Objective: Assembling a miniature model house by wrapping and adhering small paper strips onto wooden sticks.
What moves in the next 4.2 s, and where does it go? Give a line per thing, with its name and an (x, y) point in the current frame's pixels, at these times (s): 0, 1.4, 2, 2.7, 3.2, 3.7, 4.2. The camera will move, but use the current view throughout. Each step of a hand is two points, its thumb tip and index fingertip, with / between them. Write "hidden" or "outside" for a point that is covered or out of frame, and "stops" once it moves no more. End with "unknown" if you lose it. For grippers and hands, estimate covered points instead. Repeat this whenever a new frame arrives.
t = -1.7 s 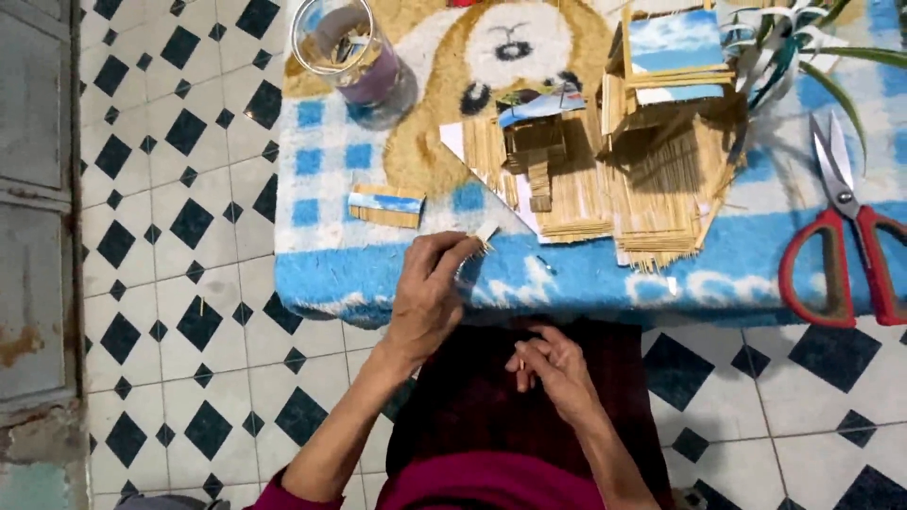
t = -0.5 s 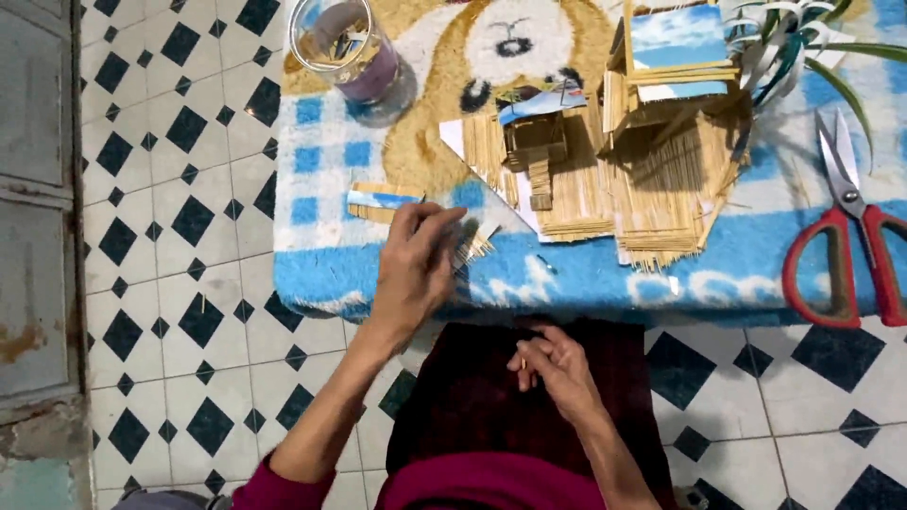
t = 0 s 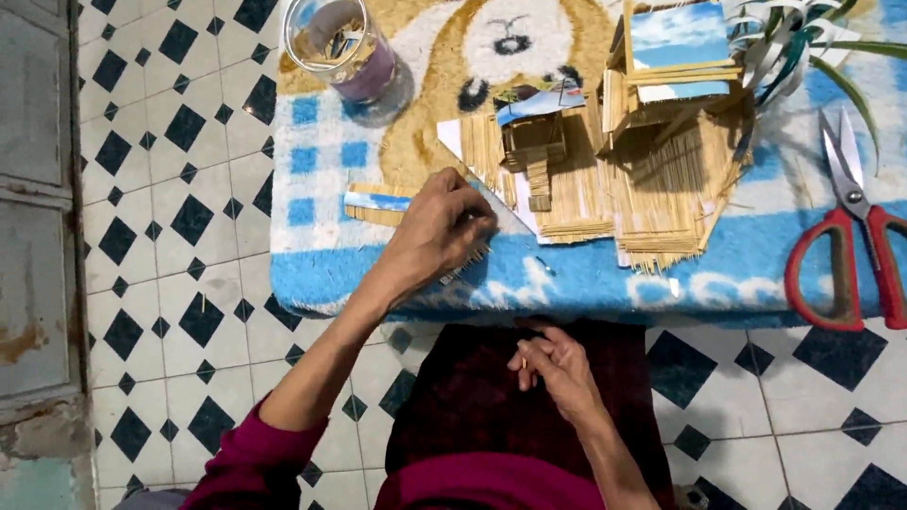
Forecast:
white paper strip with short sticks attached: (472, 252) (474, 232) (451, 237) (448, 241) (449, 251) (439, 237) (446, 259)
left hand: (492, 225)/(490, 224) (465, 190)/(465, 199) (445, 201)/(440, 203) (452, 275)/(420, 228) (443, 271)/(428, 221) (432, 268)/(431, 253) (431, 280)/(424, 283)

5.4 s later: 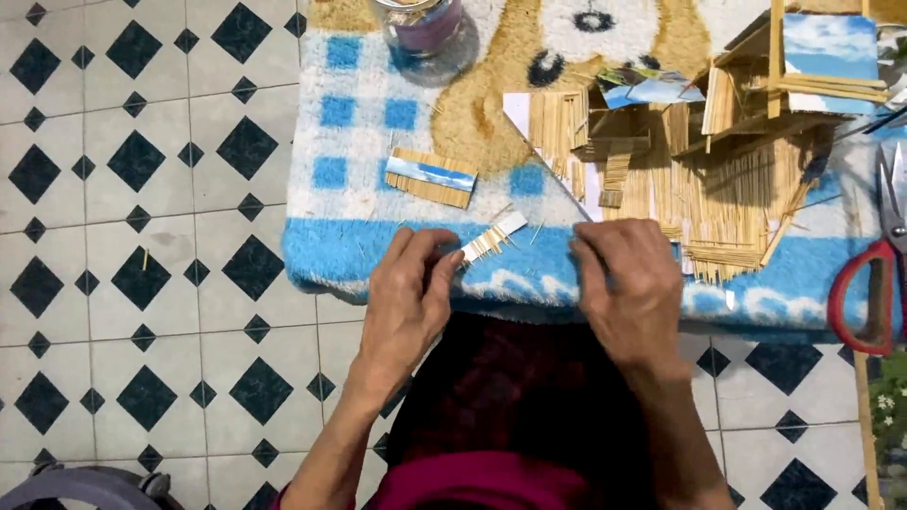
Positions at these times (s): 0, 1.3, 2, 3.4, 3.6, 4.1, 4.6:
white paper strip with short sticks attached: (490, 238) (483, 242) (487, 239) (494, 230) (496, 229) (504, 225) (504, 224)
left hand: (455, 251)/(458, 241) (443, 256)/(463, 243) (442, 253)/(469, 232) (481, 242)/(505, 230) stops
right hand: (583, 237)/(577, 229) (553, 226)/(550, 246) (519, 253)/(514, 243) (513, 242)/(520, 232) (514, 244)/(522, 232) (539, 258)/(522, 260) (541, 257)/(518, 254)

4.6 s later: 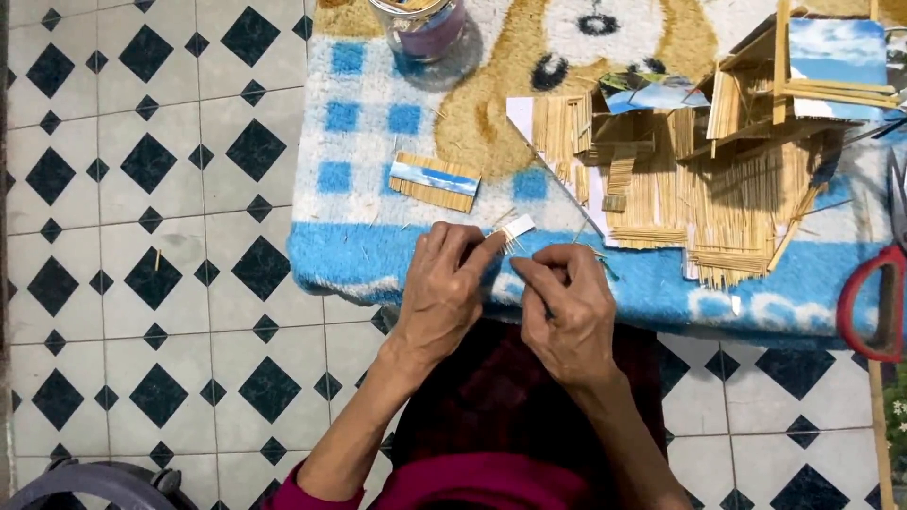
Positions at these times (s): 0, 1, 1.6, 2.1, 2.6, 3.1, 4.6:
white paper strip with short sticks attached: (500, 237) (504, 242) (522, 240) (501, 233) (485, 238) (490, 228) (506, 226)
left hand: (476, 254)/(501, 244) (478, 266)/(506, 249) (485, 271)/(535, 241) (477, 277)/(513, 238) (469, 277)/(508, 233) (474, 271)/(505, 223) (473, 264)/(499, 230)
right hand: (537, 269)/(514, 266) (527, 250)/(524, 251) (612, 280)/(606, 271) (597, 269)/(595, 258) (523, 225)/(527, 222) (521, 219)/(529, 226) (550, 245)/(544, 235)

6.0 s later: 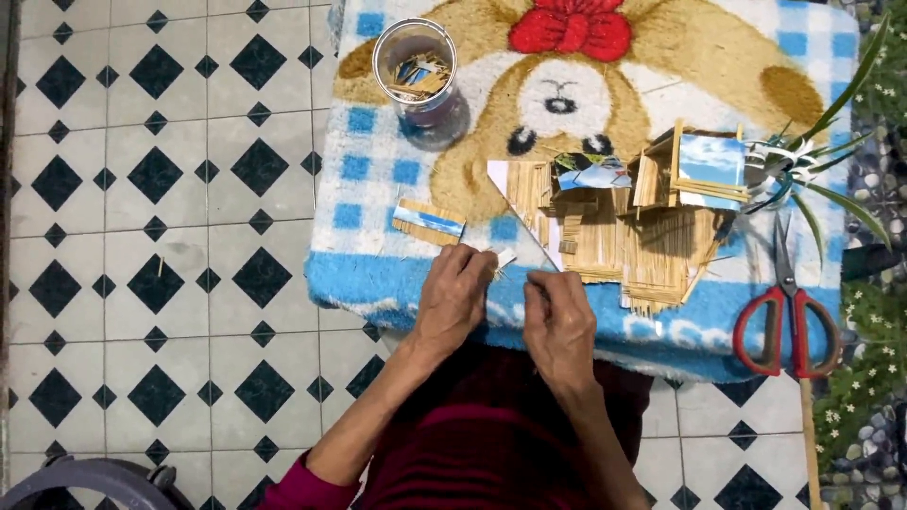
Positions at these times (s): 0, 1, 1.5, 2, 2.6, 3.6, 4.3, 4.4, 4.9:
white paper strip with short sticks attached: (495, 264) (496, 267) (495, 276) (498, 286) (490, 301) (489, 307) (464, 303) stops
red-handled scissors: (788, 293) (794, 294) (797, 296) (853, 401) (556, 365) (521, 346) (491, 334) stops
left hand: (486, 269)/(498, 267) (496, 282)/(488, 257) (492, 283)/(486, 274) (502, 276)/(497, 269) (496, 281)/(492, 281) (495, 296)/(495, 294) (469, 292)/(466, 287) stops
right hand: (532, 287)/(525, 280) (780, 336)/(815, 334) (776, 334)/(808, 327) (868, 405)/(845, 383) (542, 404)/(556, 365) (498, 385)/(521, 351) (472, 355)/(493, 354) stops

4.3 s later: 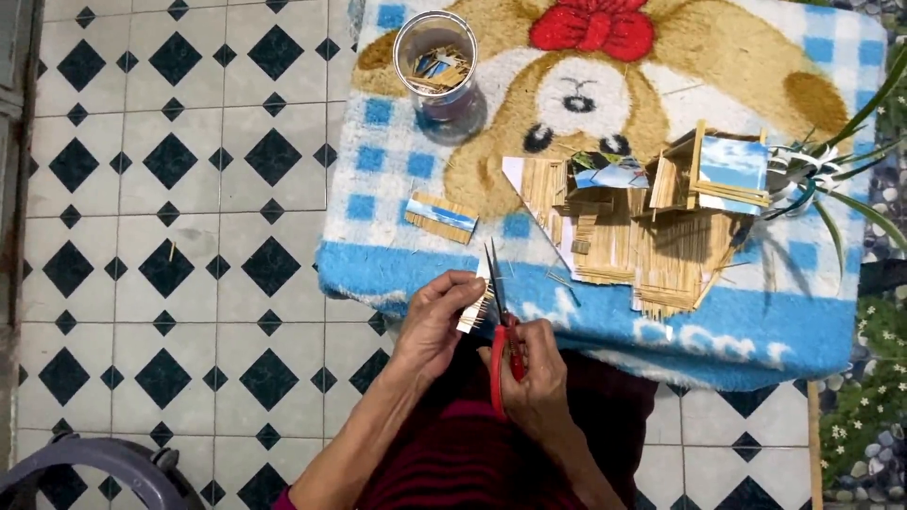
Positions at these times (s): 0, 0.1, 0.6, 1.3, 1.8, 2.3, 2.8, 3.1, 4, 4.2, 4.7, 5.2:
white paper strip with short sticks attached: (476, 297) (475, 298) (477, 301) (485, 314) (490, 310) (501, 294) (499, 273) stops
red-handled scissors: (505, 327) (505, 328) (507, 331) (515, 342) (536, 356) (887, 384) (806, 322) (729, 323) stops
left hand: (482, 286)/(479, 282) (481, 285)/(478, 282) (482, 287)/(481, 285) (492, 300)/(490, 297) (495, 301)/(491, 300) (501, 278)/(503, 261) (500, 271)/(495, 258) (469, 279)/(477, 249) (494, 262)/(500, 258) stops
right hand: (482, 349)/(504, 349) (483, 349)/(503, 348) (477, 350)/(500, 352) (483, 365)/(509, 347) (507, 364)/(533, 359) (820, 353)/(857, 361) (787, 314)/(828, 312) unknown

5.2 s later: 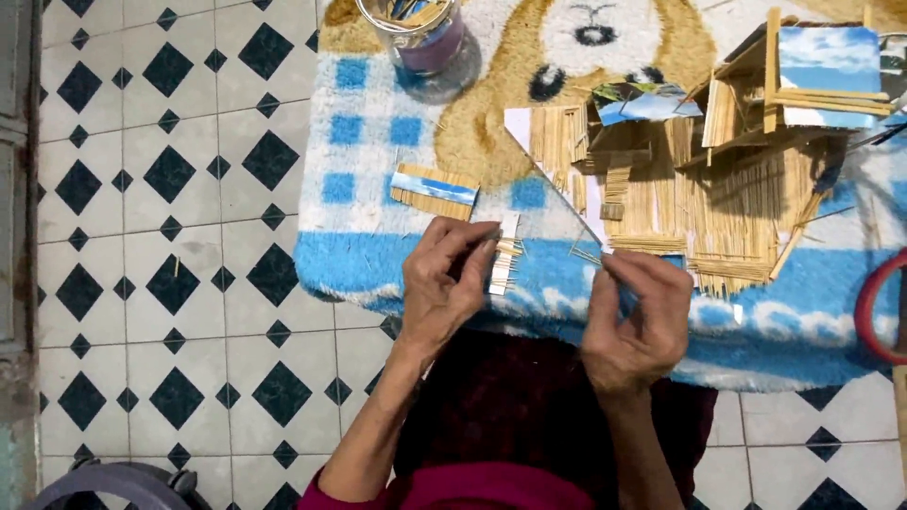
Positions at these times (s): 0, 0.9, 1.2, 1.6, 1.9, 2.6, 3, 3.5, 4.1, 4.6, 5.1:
left hand: (494, 239)/(501, 226) (493, 250)/(501, 236) (482, 244)/(495, 228) (473, 245)/(490, 241) (472, 247)/(489, 244) (465, 252)/(490, 248) (460, 243)/(481, 240) (461, 249)/(485, 239) (468, 253)/(497, 230) (478, 268)/(502, 225) (493, 275)/(515, 224)
right hand: (605, 269)/(599, 258) (539, 256)/(538, 265) (544, 251)/(541, 262) (519, 251)/(524, 264) (514, 252)/(524, 264) (515, 248)/(521, 260) (532, 254)/(528, 251) (553, 267)/(526, 260) (553, 262)/(524, 252) (558, 255)/(533, 245) (559, 248)/(537, 240)

